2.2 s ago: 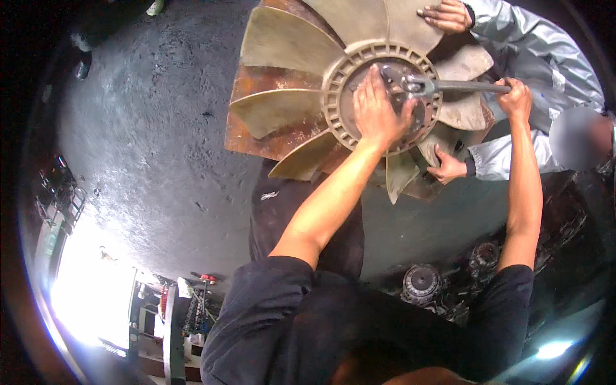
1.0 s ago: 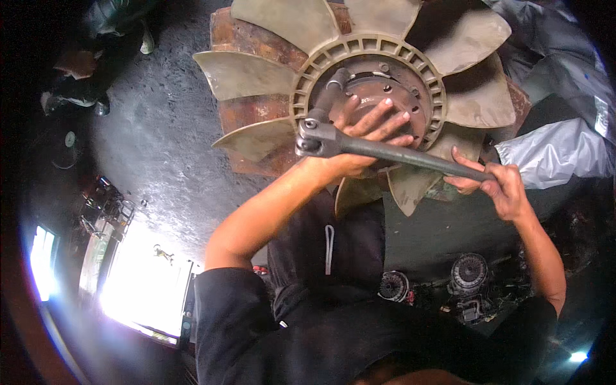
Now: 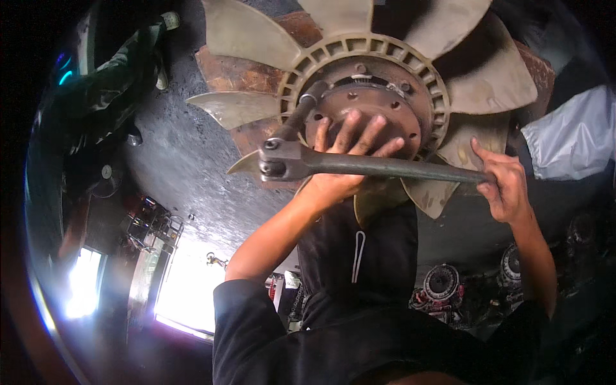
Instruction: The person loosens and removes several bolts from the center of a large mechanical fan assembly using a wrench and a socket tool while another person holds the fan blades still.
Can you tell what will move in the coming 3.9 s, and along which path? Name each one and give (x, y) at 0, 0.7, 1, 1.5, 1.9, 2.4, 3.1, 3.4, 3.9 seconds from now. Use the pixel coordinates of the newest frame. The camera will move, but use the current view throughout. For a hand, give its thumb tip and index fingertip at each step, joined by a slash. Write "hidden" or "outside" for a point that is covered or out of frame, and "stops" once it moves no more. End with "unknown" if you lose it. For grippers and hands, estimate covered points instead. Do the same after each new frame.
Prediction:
long steel socket wrench with extension: (371, 167) (366, 192) (363, 213) (350, 233) (343, 224) (347, 181) (360, 148) (350, 168) (336, 222)
left hand: (387, 169)/(398, 139) (380, 170)/(392, 144) (376, 170)/(392, 148) (380, 172)/(393, 149) (381, 170)/(393, 146) (373, 174)/(390, 137) (334, 141)/(300, 108) (352, 137)/(301, 108) (351, 147)/(298, 118)
right hand: (473, 183)/(487, 169) (468, 206)/(480, 199) (457, 219)/(470, 209) (445, 230)/(458, 220) (436, 234)/(454, 223) (430, 221)/(441, 215) (432, 199)/(445, 198) (434, 209)/(445, 205) (428, 230)/(439, 217)

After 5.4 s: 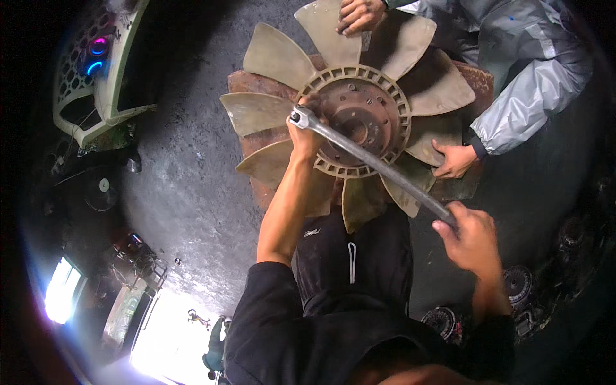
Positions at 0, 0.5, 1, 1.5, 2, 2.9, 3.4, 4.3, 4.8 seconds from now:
long steel socket wrench with extension: (371, 161) (372, 147) (363, 133) (388, 146) (391, 142) (414, 144) (383, 150) (338, 148) (297, 152)
left hand: (319, 111)/(316, 95) (322, 117)/(316, 94) (330, 96)/(321, 81) (344, 97)/(348, 84) (337, 100)/(321, 77) (358, 137)/(338, 103) (355, 138)/(338, 104) (360, 78)/(365, 52) (324, 80)/(294, 45)
right hand: (435, 226)/(447, 215) (453, 188)/(458, 174) (436, 187)/(448, 172) (433, 216)/(444, 206) (402, 217)/(410, 216) (397, 211)/(406, 212) (355, 212)/(363, 218) (334, 209)/(334, 217) (326, 219)/(322, 223)

